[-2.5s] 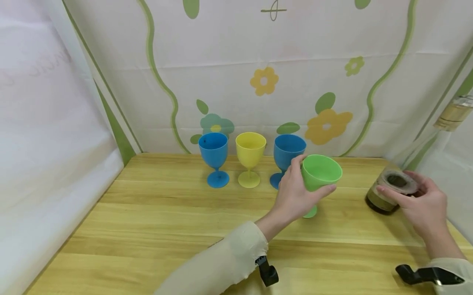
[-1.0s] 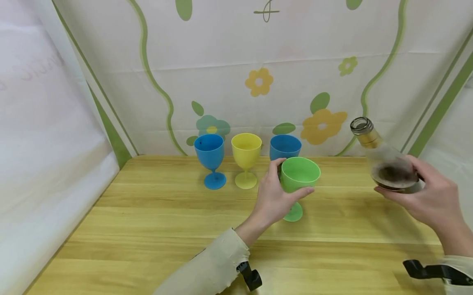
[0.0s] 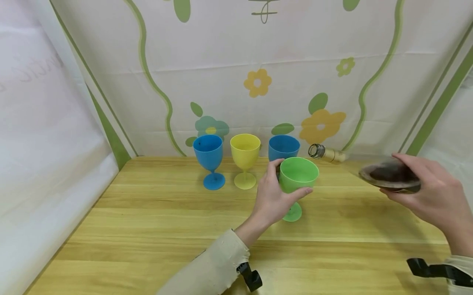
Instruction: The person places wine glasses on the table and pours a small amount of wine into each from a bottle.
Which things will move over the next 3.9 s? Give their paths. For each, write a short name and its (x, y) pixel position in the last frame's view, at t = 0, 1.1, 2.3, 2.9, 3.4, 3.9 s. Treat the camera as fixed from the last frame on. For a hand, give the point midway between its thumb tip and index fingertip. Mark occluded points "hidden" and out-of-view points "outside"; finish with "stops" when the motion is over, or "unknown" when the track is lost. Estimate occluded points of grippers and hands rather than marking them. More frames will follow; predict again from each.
right hand: (395, 175) (395, 176) (405, 171) (407, 169) (410, 168) (411, 168)

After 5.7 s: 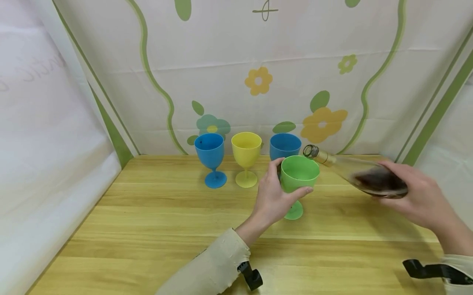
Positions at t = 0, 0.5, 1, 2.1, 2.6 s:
green plastic goblet: (299, 180) (299, 180) (302, 178) (318, 172) (325, 168)
clear glass wine bottle: (360, 173) (369, 166) (385, 164) (395, 164) (395, 164)
left hand: (299, 174) (299, 174) (303, 172) (319, 166) (326, 162)

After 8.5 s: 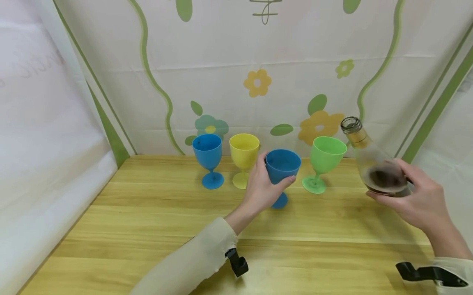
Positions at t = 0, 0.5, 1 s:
blue plastic goblet: (282, 171) (279, 177) (276, 180)
clear glass wine bottle: (375, 164) (369, 167) (366, 167)
left hand: (282, 164) (279, 169) (276, 173)

